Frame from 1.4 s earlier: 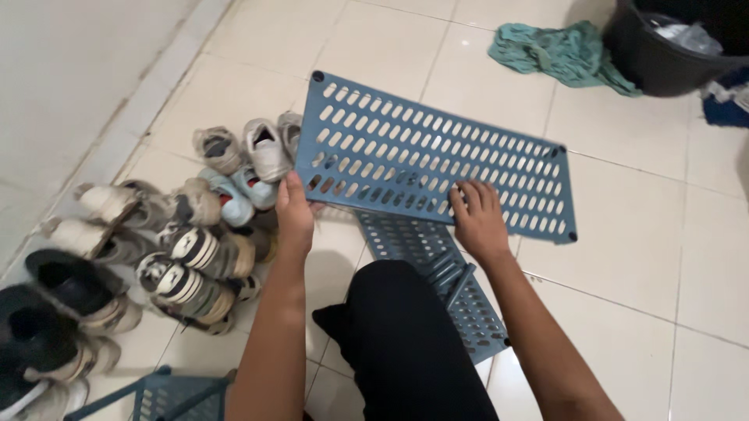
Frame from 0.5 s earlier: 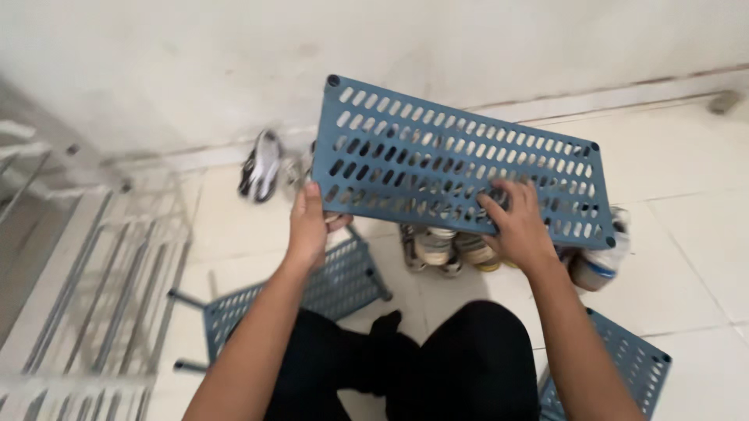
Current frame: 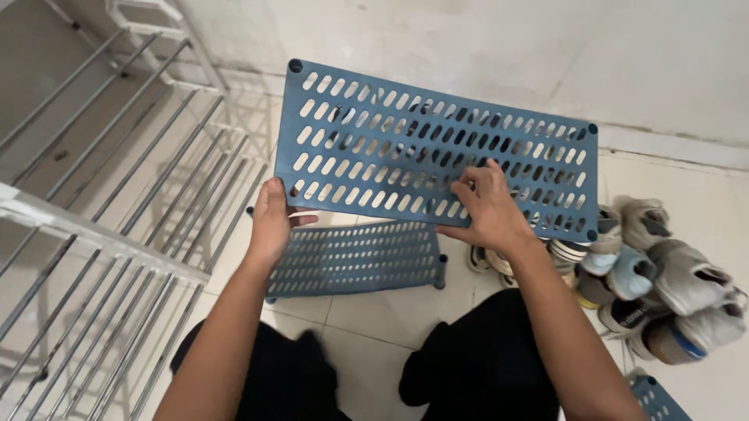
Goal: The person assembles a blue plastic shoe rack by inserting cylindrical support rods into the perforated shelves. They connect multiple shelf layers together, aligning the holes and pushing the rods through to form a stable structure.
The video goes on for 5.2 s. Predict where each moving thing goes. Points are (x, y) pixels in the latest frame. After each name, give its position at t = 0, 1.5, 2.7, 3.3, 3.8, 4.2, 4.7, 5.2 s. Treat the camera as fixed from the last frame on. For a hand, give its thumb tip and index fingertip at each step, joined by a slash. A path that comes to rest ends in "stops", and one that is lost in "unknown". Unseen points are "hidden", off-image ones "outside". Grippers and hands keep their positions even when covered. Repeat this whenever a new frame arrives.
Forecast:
blue perforated shelf: (438, 152) (359, 213) (357, 211) (353, 213) (345, 214) (342, 216) (380, 219) (390, 214)
blue rack base with upright rods: (353, 258) (351, 272) (341, 269) (336, 270) (344, 269) (344, 267) (357, 253) (296, 289)
left hand: (273, 179)/(295, 179) (257, 277)/(246, 272) (245, 256)/(250, 267) (258, 247)/(239, 242) (249, 250)/(235, 243) (243, 249)/(230, 249) (301, 290)/(301, 285) (270, 259)/(255, 235)
right hand: (440, 230)/(454, 187) (365, 259)/(364, 226) (363, 261)/(363, 230) (359, 265)/(361, 233) (415, 221)/(426, 198) (446, 233)/(463, 240) (422, 228)/(428, 219) (427, 216)/(458, 196)

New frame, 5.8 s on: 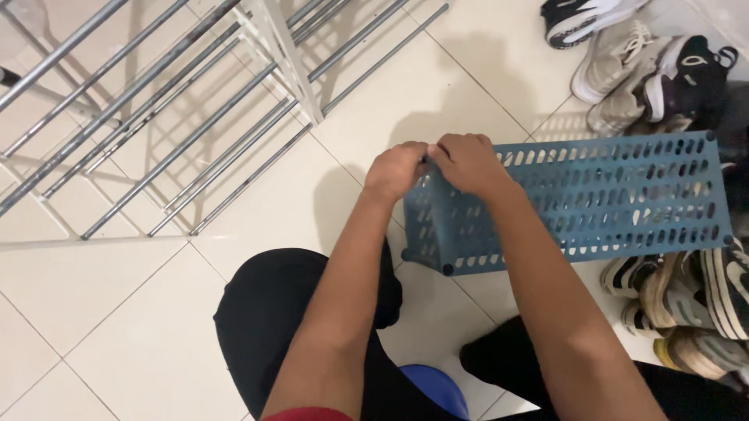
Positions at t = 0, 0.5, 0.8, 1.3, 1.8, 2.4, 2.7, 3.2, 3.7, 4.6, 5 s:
blue perforated shelf: (579, 201) (571, 199) (573, 195) (572, 194) (568, 199) (553, 197) (542, 195) (503, 151) (535, 146) (521, 141) (521, 141)
blue rack base with upright rods: (424, 225) (419, 226) (422, 227) (419, 223) (415, 224) (445, 221) (458, 219) (479, 217) (489, 213) (478, 208) (479, 206)
left hand: (426, 169)/(428, 156) (423, 173)/(422, 158) (423, 173)/(422, 157) (423, 170)/(421, 155) (412, 168)/(421, 147) (528, 281)/(541, 216) (486, 228)/(517, 203) (480, 203)/(494, 162) (605, 249)/(659, 239) (586, 229)/(641, 224) (581, 229)/(635, 224)
right hand: (432, 149)/(439, 154) (429, 151)/(440, 156) (426, 151)/(435, 153) (427, 151)/(433, 150) (453, 160)/(463, 137) (629, 231)/(667, 213) (632, 244)/(660, 226) (635, 247)/(625, 241) (645, 267)/(654, 217) (601, 248)/(616, 238) (605, 252)/(613, 245)

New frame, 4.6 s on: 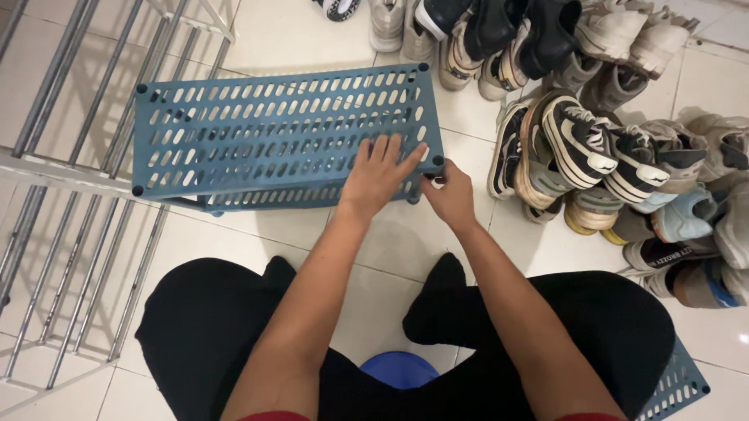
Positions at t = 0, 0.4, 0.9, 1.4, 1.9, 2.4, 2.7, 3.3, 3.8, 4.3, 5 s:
blue perforated shelf: (289, 130) (288, 130) (288, 130) (290, 131) (293, 136) (291, 165) (299, 160) (289, 167) (286, 168) stops
blue rack base with upright rods: (304, 200) (302, 199) (301, 199) (299, 199) (283, 202) (314, 185) hidden hidden hidden hidden hidden
left hand: (391, 170)/(423, 143) (389, 172)/(419, 145) (389, 174)/(418, 147) (394, 177)/(421, 149) (392, 190)/(422, 157) (412, 217)/(408, 178) (418, 177)/(407, 143) (439, 150)/(419, 127) (437, 146)/(426, 128) (427, 152)/(418, 135) (430, 155)/(424, 134)
right hand: (422, 177)/(431, 161) (425, 179)/(431, 169) (436, 176)/(431, 163) (433, 161)/(426, 161) (430, 166)/(425, 168) (434, 226)/(432, 224) (444, 172)/(454, 136) (418, 149)/(419, 127) (411, 162)/(411, 147) (414, 162)/(411, 148) (424, 151)/(417, 143)

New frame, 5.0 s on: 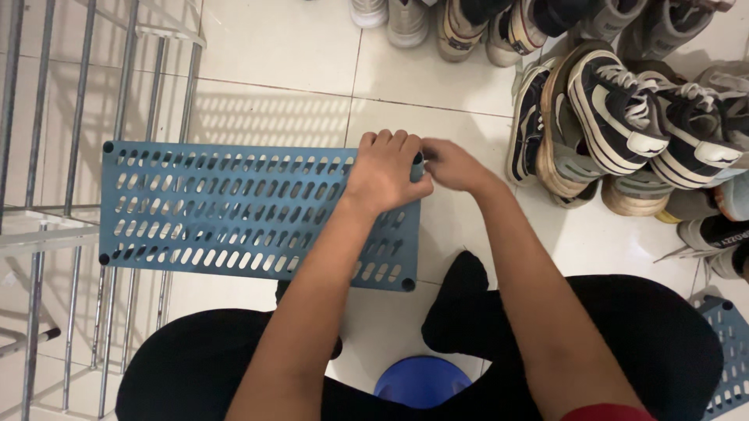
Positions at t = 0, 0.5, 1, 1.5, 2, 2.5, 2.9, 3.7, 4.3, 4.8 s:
blue perforated shelf: (260, 213) (269, 212) (266, 213) (268, 207) (259, 202) (257, 198) (258, 194) (265, 199) (299, 187) (307, 203)
left hand: (424, 176)/(413, 151) (441, 183)/(415, 122) (436, 184)/(417, 136) (439, 203)/(399, 139) (419, 280)/(406, 214) (405, 256)/(406, 213) (403, 279)/(404, 214) (420, 194)/(385, 135) (360, 200)/(315, 159) (174, 232)/(145, 225)
right hand: (421, 160)/(413, 150) (419, 136)/(420, 137) (420, 131)/(420, 151) (432, 123)/(436, 135) (410, 214)/(421, 221) (415, 219)/(415, 219) (417, 212)/(419, 215) (426, 116)/(422, 141) (448, 94)/(461, 117) (324, 235)/(333, 189)

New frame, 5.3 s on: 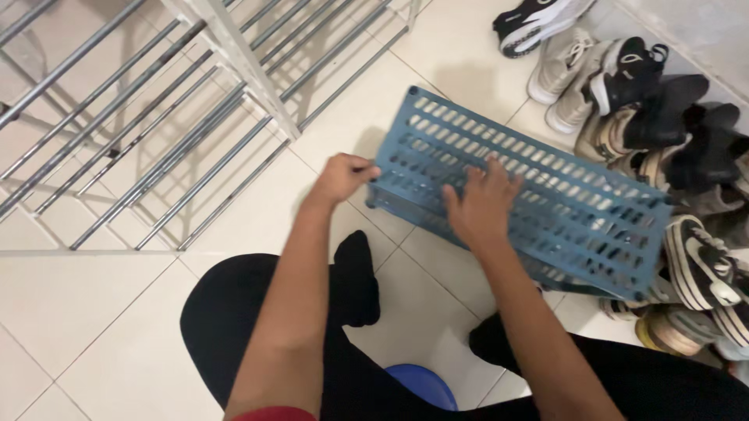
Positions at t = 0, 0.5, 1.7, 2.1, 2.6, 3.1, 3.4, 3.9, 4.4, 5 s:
blue perforated shelf: (517, 193) (562, 208) (555, 217) (554, 246) (540, 256) (494, 215) (465, 174) (472, 128) stops
blue rack base with upright rods: (427, 220) (520, 258) hidden hidden hidden hidden (517, 213) stops
left hand: (377, 173)/(373, 168) (392, 194)/(394, 167) (416, 99)/(413, 94) (420, 93)/(418, 104) (415, 100)/(414, 108) (486, 120)/(477, 98) (678, 220)/(694, 181) outside outside outside
right hand: (447, 192)/(472, 170) (396, 157)/(406, 151) (437, 79)/(441, 87) (424, 94)/(428, 106) (423, 95)/(424, 113) (524, 145)/(541, 131) (731, 263)/outside outside outside outside

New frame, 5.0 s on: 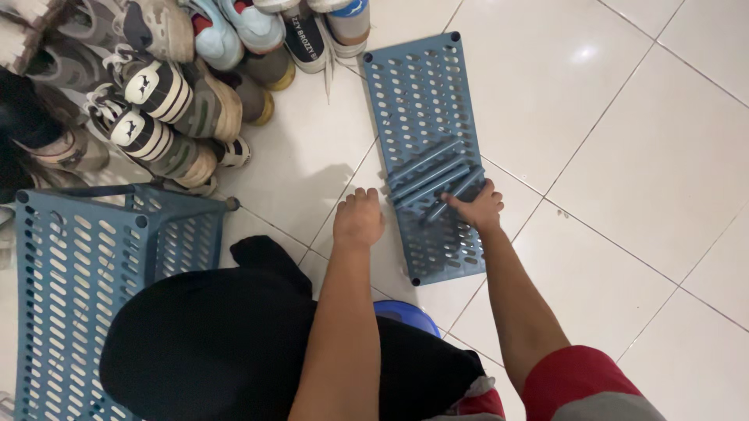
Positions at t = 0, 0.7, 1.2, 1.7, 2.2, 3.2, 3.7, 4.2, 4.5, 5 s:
blue perforated shelf: (428, 161) (434, 174) (405, 187) (347, 173) (130, 180) outside outside outside outside outside
blue support rod: (424, 161) (424, 161) (348, 127) (230, 89) outside outside outside outside outside outside
blue support rod: (428, 178) (428, 178) (414, 200) (376, 184) (170, 188) outside outside outside outside outside
blue support rod: (432, 187) (432, 187) (427, 208) (394, 189) (200, 181) outside outside outside outside outside
blue support rod: (453, 195) (461, 206) (457, 207) (429, 165) (229, 104) (63, 397) (77, 399) (89, 384) (81, 393) outside
left hand: (379, 215)/(371, 201) (379, 211)/(366, 192) (360, 172)/(324, 151) (258, 125)/(182, 122) outside outside outside outside outside outside
right hand: (444, 199)/(493, 180) (496, 184)/(480, 207) (491, 167)/(485, 196) (416, 139)/(444, 135) (174, 90)/(236, 15) outside/(37, 369) outside/(54, 370) outside/(55, 350) outside/(51, 365) outside/(58, 405)

